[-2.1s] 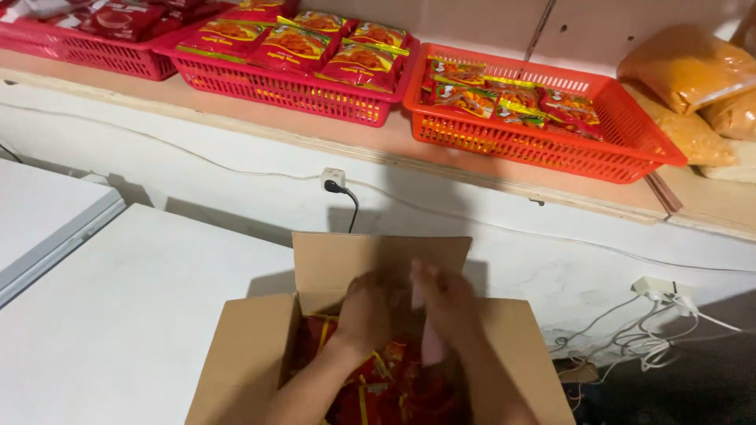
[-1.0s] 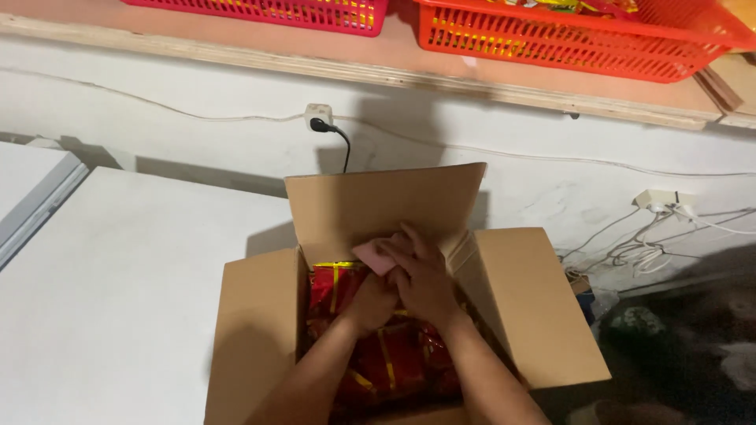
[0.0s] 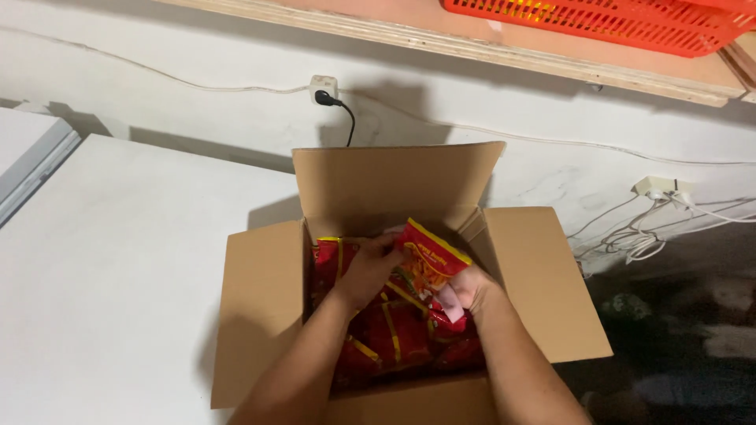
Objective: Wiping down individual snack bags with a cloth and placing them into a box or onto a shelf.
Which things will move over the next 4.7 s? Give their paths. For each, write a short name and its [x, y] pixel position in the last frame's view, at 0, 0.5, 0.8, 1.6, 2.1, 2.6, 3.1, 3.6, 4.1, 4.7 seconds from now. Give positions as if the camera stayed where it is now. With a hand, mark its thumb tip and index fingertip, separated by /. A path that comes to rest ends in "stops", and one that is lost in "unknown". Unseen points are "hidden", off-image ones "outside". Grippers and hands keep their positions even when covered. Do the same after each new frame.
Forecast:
pink cloth: [450, 303] [442, 202] [412, 207] [433, 284] [440, 297] [445, 294] [649, 82] outside outside [489, 197]
red and yellow snack bag: [430, 260] [406, 249] [401, 253] [415, 263] [409, 250] [415, 242] outside outside outside outside
left hand: [406, 254]/[415, 236] [392, 237]/[407, 250] [391, 235]/[413, 235] [405, 245]/[408, 224] [400, 235]/[397, 235] [402, 231]/[392, 220] outside outside outside/[650, 2] [476, 241]/[464, 233]
right hand: [431, 245]/[408, 249] [437, 224]/[435, 209] [417, 231]/[416, 205] [436, 224]/[422, 214] [435, 230]/[420, 224] [435, 227]/[428, 229] outside outside outside [488, 208]/[485, 186]

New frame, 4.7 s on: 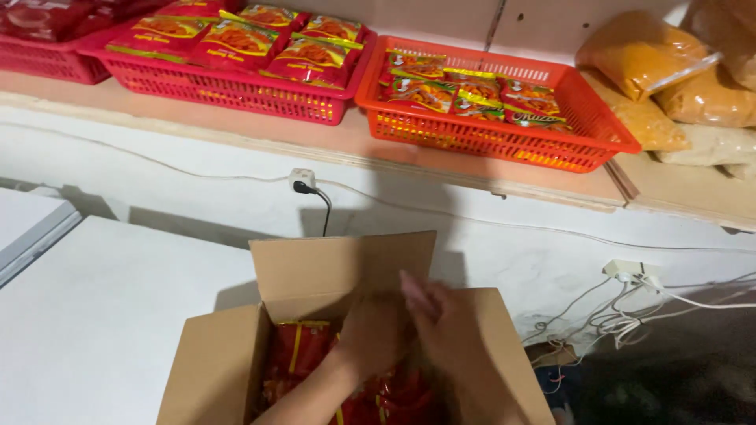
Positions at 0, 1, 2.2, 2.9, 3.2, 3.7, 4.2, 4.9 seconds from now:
pink cloth: [416, 292] [354, 351] [364, 300] [384, 341] [391, 320] [310, 329] [312, 327] [337, 309]
red and yellow snack bag: hidden hidden [342, 329] [355, 353] [367, 345] [349, 305] [343, 315] [329, 328]
left hand: [408, 332]/[402, 322] [342, 361]/[329, 348] [337, 337]/[340, 331] [289, 312]/[352, 319] [350, 342]/[379, 358] [322, 323]/[330, 314] [314, 324]/[329, 317] [318, 314]/[333, 303]
right hand: [413, 302]/[415, 279] [357, 355]/[356, 345] [357, 337]/[354, 305] [382, 337]/[373, 321] [395, 324]/[392, 301] [334, 351]/[319, 317] [330, 362]/[318, 325] [348, 344]/[335, 312]

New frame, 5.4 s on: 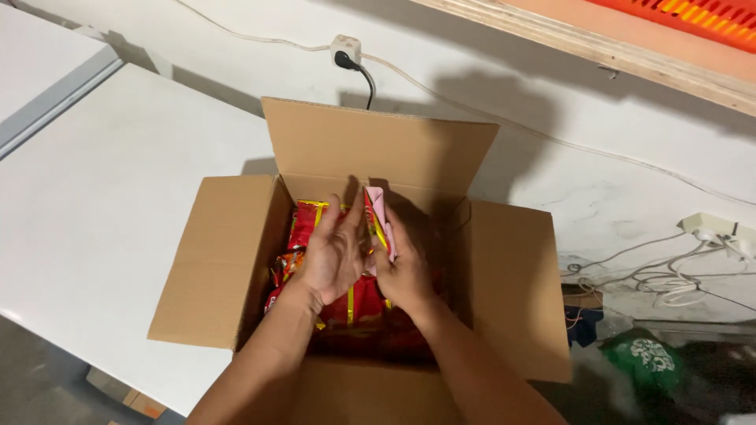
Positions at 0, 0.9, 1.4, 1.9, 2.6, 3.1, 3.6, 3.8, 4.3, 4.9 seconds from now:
pink cloth: [379, 213] [435, 253] [602, 144] outside outside [752, 18] [445, 238] [410, 264] [391, 244] [394, 224]
red and yellow snack bag: [373, 221] [408, 238] [559, 110] outside outside outside hidden hidden hidden hidden
red and yellow snack bag: hidden hidden hidden hidden hidden hidden [393, 251] [390, 251] [381, 208] [370, 236]
left hand: [323, 198]/[374, 193] [400, 234]/[402, 226] [570, 126]/[569, 95] outside outside [601, 109]/[638, 76] [377, 271]/[374, 266] [380, 265]/[371, 264] [354, 205]/[378, 212] [351, 205]/[394, 207]
right hand: [377, 242]/[384, 208] [435, 228]/[437, 240] [631, 59]/[611, 75] outside outside outside [401, 247]/[409, 244] [403, 253]/[401, 252] [410, 216]/[401, 214] [418, 215]/[405, 194]

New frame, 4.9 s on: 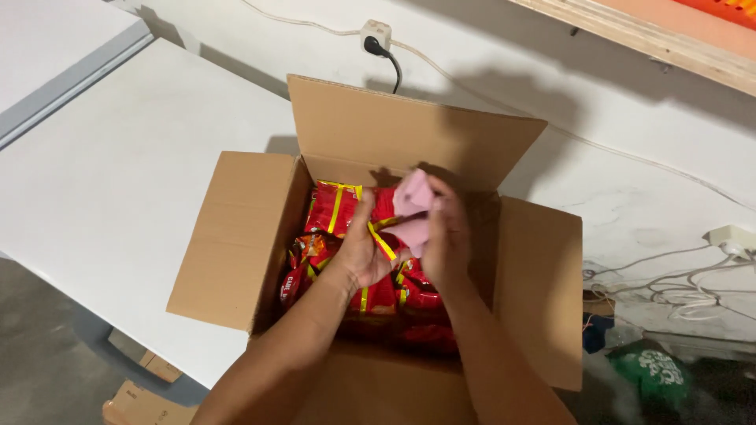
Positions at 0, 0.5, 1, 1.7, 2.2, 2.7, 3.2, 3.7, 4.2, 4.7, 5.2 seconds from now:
pink cloth: [412, 210] [429, 212] [432, 258] [418, 192] [411, 187] [399, 189] [421, 213] [439, 218] [424, 222] [411, 212] [433, 240]
red and yellow snack bag: [385, 222] [403, 226] [409, 221] [392, 216] [401, 226] [397, 231] [399, 212] [429, 222] [415, 242] [420, 200] [390, 195]
left hand: [369, 190]/[410, 195] [386, 205]/[413, 207] [400, 205]/[389, 212] [383, 202]/[392, 212] [385, 201]/[395, 199] [380, 205]/[396, 201] [380, 195]/[395, 200] [395, 201]/[406, 184] [415, 235]/[418, 234] [388, 222]/[392, 237] [352, 195]/[373, 189]
right hand: [437, 202]/[424, 181] [444, 230]/[441, 202] [416, 210]/[418, 201] [423, 198]/[425, 171] [423, 210]/[408, 187] [420, 216]/[404, 192] [431, 214]/[425, 198] [433, 216]/[430, 204] [435, 206]/[435, 199] [431, 209]/[433, 204] [454, 213]/[445, 203]

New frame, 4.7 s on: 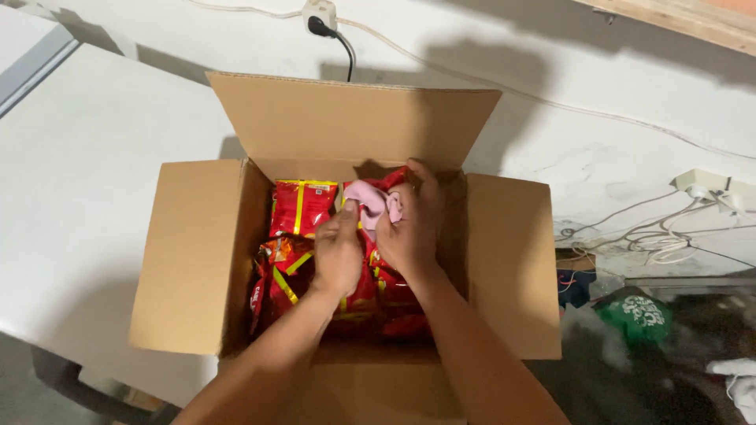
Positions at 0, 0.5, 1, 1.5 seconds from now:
pink cloth: [371, 203] [402, 228] [403, 251] [382, 248]
red and yellow snack bag: [380, 189] [349, 187] [369, 226] [340, 226]
left hand: [350, 216]/[356, 230] [306, 192]/[328, 182] [334, 196]/[325, 170] [339, 209]/[338, 220]
right hand: [392, 197]/[393, 192] [419, 198]/[409, 189] [396, 203]/[385, 198] [354, 223]/[361, 211]

